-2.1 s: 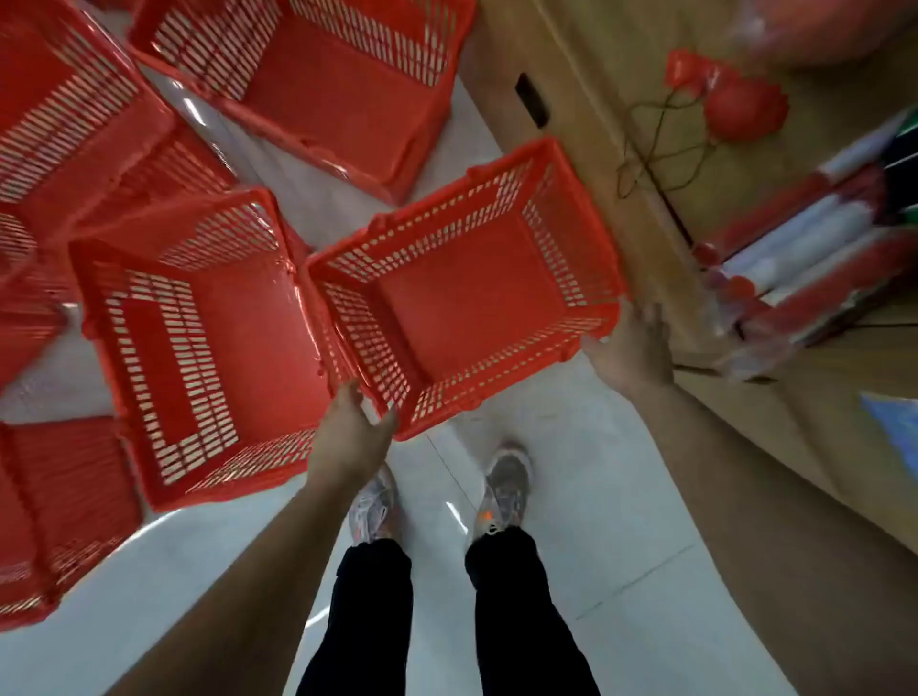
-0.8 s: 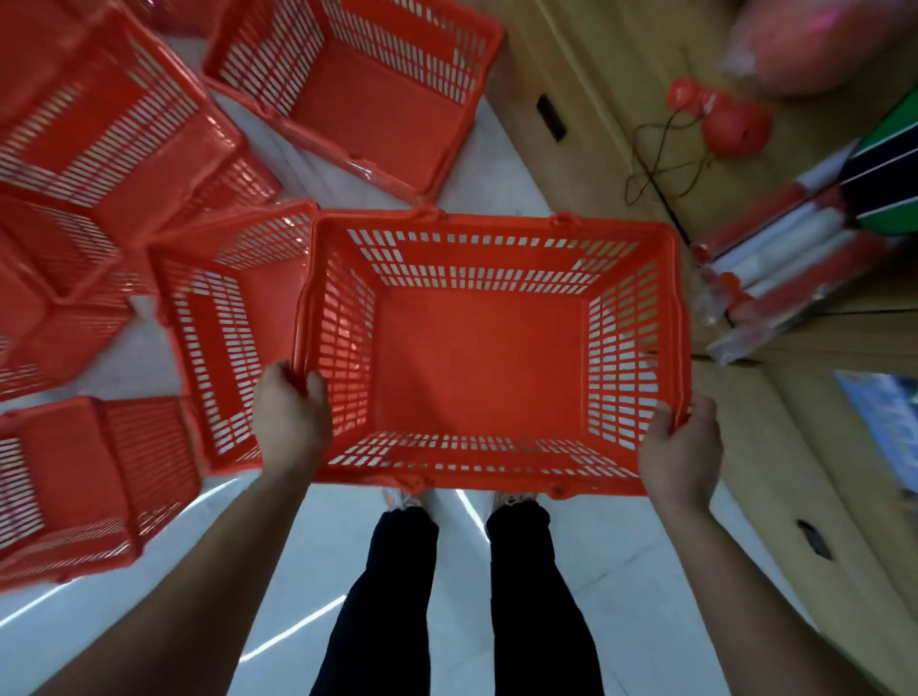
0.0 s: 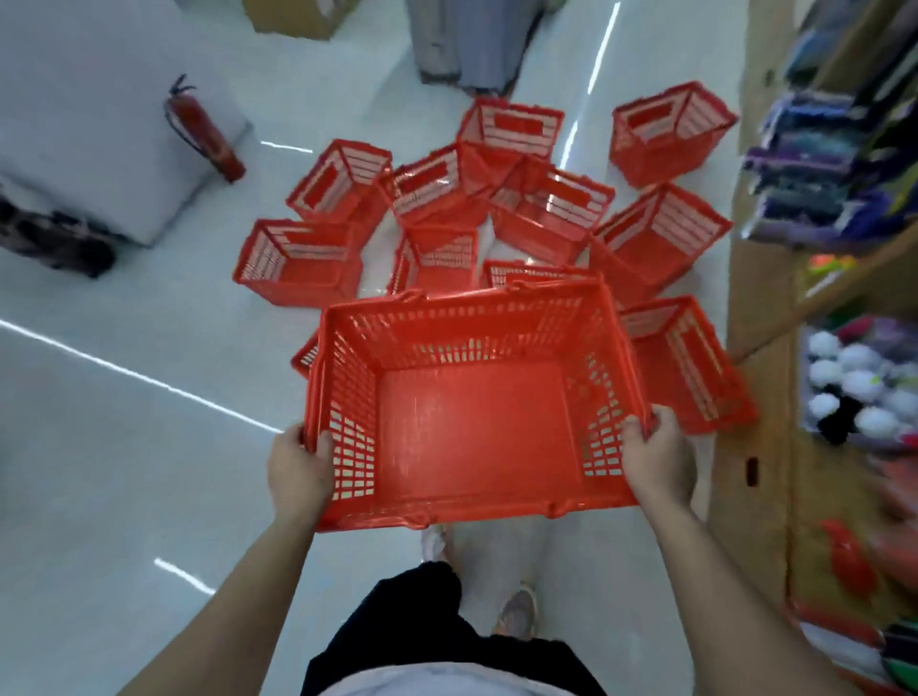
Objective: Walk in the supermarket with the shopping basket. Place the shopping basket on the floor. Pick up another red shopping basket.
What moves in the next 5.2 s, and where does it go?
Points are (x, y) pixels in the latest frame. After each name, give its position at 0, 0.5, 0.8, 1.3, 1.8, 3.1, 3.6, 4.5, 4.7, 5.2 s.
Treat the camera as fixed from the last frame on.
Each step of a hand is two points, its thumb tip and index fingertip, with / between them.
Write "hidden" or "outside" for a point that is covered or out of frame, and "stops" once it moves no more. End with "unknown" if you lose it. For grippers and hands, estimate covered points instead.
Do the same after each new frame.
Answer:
red shopping basket: (476, 406) (271, 359) (186, 294) (172, 209) (239, 190) (292, 259) (292, 259) (292, 259) hidden hidden
red shopping basket: (306, 356) (306, 356) (306, 356) (306, 356) (306, 356) (306, 356) (306, 356) (298, 276) (274, 230) (271, 224)
left hand: (323, 433)/(322, 433) (58, 439)/(69, 438) outside outside (116, 162)/(113, 164) (263, 268)/(268, 261) (313, 329)/(304, 317) (225, 244)/(229, 236) (193, 209)/(195, 203) (201, 221)/(199, 215)
right hand: (631, 420)/(639, 412) (350, 299)/(365, 289) (238, 229)/(253, 227) (214, 152)/(232, 153) (264, 151)/(274, 153) (334, 297)/(352, 304) (382, 399)/(404, 409) (335, 294)/(348, 290) (316, 235)/(332, 232) (304, 216)/(316, 217)

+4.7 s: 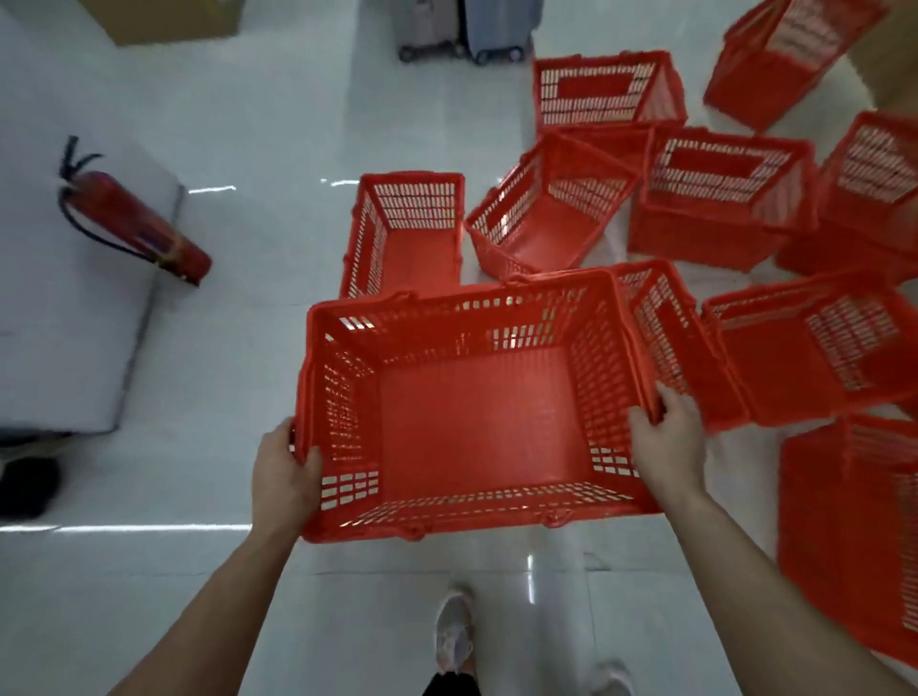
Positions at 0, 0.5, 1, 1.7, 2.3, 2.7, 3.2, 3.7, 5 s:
red shopping basket: (480, 409) (398, 370) (406, 397) (406, 397) (406, 397) hidden hidden hidden hidden
red shopping basket: (853, 531) (853, 531) (853, 531) (853, 531) (853, 531) (853, 531) (811, 535) outside (500, 424)
left hand: (318, 441)/(311, 420) (275, 417)/(262, 404) (351, 458)/(328, 440) (906, 559)/(836, 482) outside outside outside outside outside/(125, 691)
right hand: (635, 414)/(647, 391) (491, 350)/(496, 338) (497, 426)/(521, 399) outside outside outside outside outside outside/(916, 196)

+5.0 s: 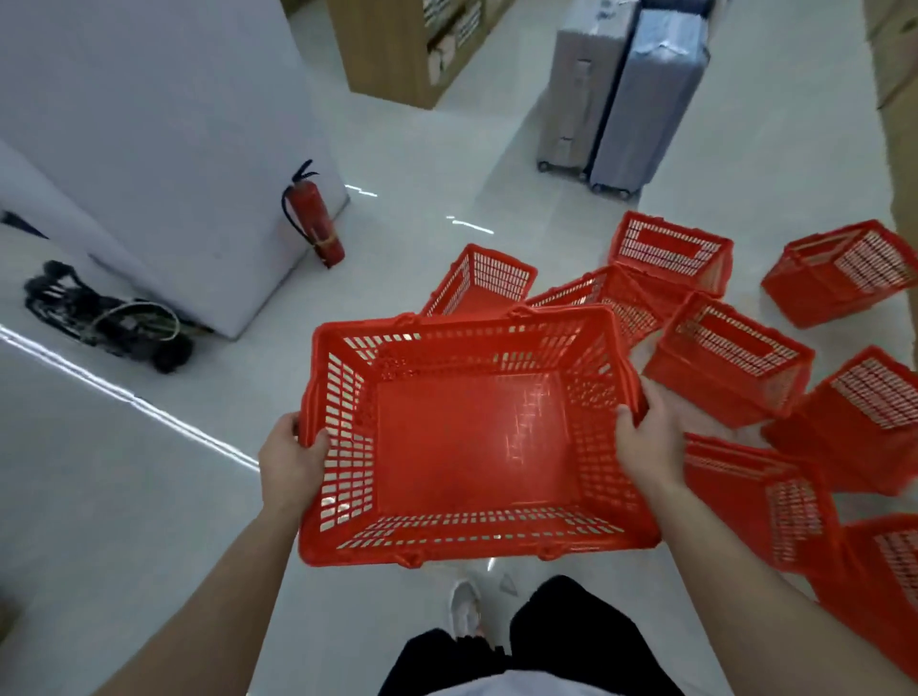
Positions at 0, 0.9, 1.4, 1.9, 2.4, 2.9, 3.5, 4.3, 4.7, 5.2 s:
red shopping basket: (476, 435) (438, 430) (439, 436) (439, 436) (439, 436) hidden hidden hidden hidden hidden
red shopping basket: (875, 588) (875, 588) (875, 588) (875, 588) (875, 588) (875, 588) (875, 588) (917, 615) outside outside
left hand: (326, 427)/(309, 417) (358, 351)/(349, 350) (374, 374)/(361, 362) (464, 318)/(464, 305) (702, 479)/(698, 444) outside outside (887, 537)/(886, 515) outside outside
right hand: (623, 410)/(629, 379) (499, 379)/(507, 365) (483, 405)/(500, 405) (554, 400)/(578, 407) (812, 695)/outside outside outside outside outside outside

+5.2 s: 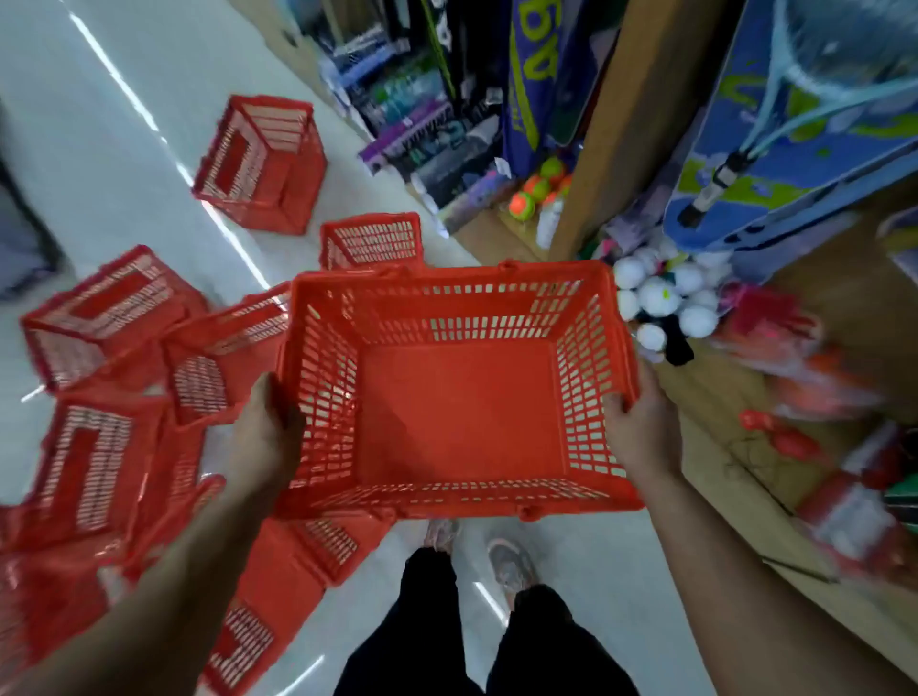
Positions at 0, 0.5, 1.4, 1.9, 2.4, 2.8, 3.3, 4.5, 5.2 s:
red shopping basket: (459, 390) outside outside outside outside outside outside stops
left hand: (293, 413)/(284, 387) outside outside outside outside outside outside outside (247, 555)/(221, 552)
right hand: (614, 395)/(628, 355) (281, 573)/(260, 514) outside outside outside outside outside outside (353, 465)/(375, 439)

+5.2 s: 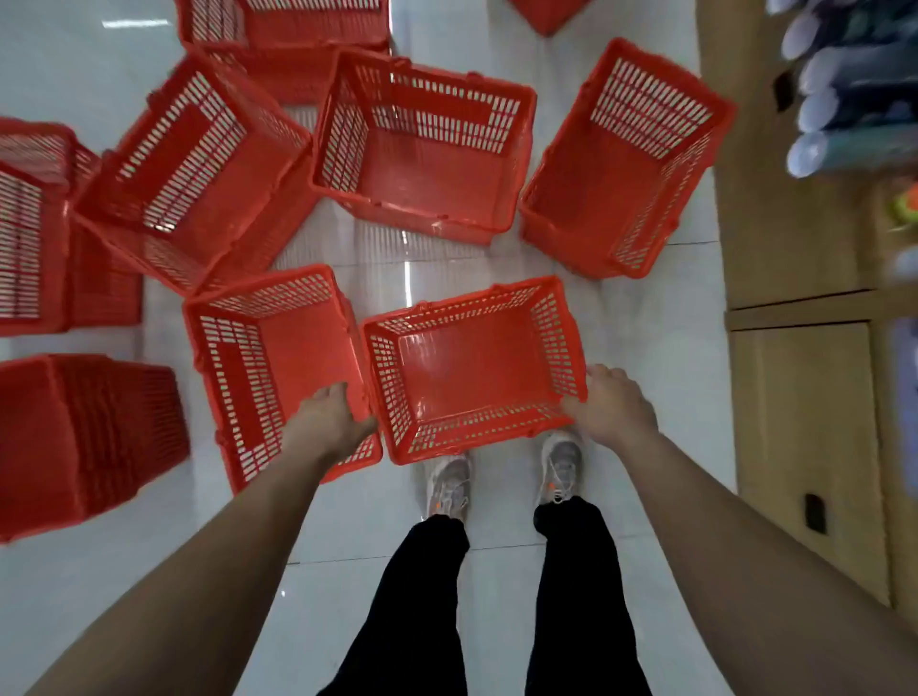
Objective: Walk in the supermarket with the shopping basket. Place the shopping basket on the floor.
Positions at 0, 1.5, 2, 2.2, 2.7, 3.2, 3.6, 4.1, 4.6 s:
red shopping basket: (473, 369) (440, 400) outside outside outside outside outside (81, 435) (81, 435)
left hand: (382, 415)/(343, 383) (224, 542)/(169, 511) outside outside outside outside outside outside outside
right hand: (561, 400)/(591, 379) (657, 314)/(659, 262) outside outside outside outside outside outside/(39, 492) outside

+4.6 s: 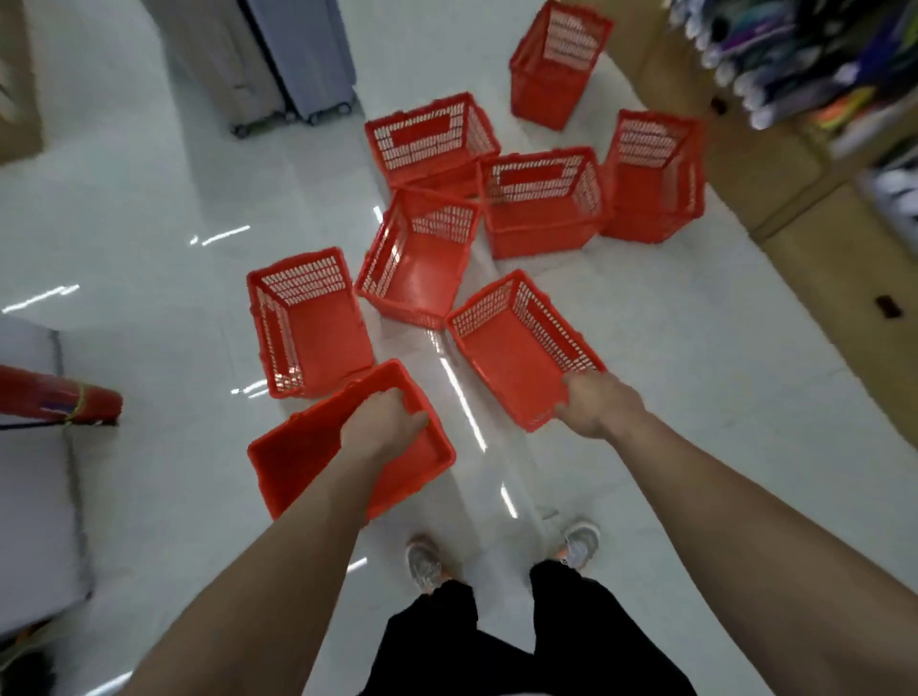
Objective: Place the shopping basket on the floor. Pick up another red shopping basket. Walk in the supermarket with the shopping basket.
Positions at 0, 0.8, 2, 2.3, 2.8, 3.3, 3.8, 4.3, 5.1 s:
red shopping basket: (654, 175) (654, 175) (654, 175) (654, 175) (654, 175) (673, 187) (661, 203) (687, 190) (692, 80)
left hand: (424, 413)/(401, 405) (839, 224)/(794, 206) (725, 85)/(696, 100) (682, 141)/(662, 152) (655, 202)/(635, 206) (650, 205)/(632, 203) (643, 220)/(631, 225) (644, 201)/(635, 210) (706, 81)/(690, 100)
right hand: (554, 406)/(565, 388) outside (795, 47)/(785, 55) (732, 110)/(726, 114) (698, 179)/(693, 173) (712, 190)/(709, 196) (707, 155)/(711, 144) (722, 136)/(720, 135) outside

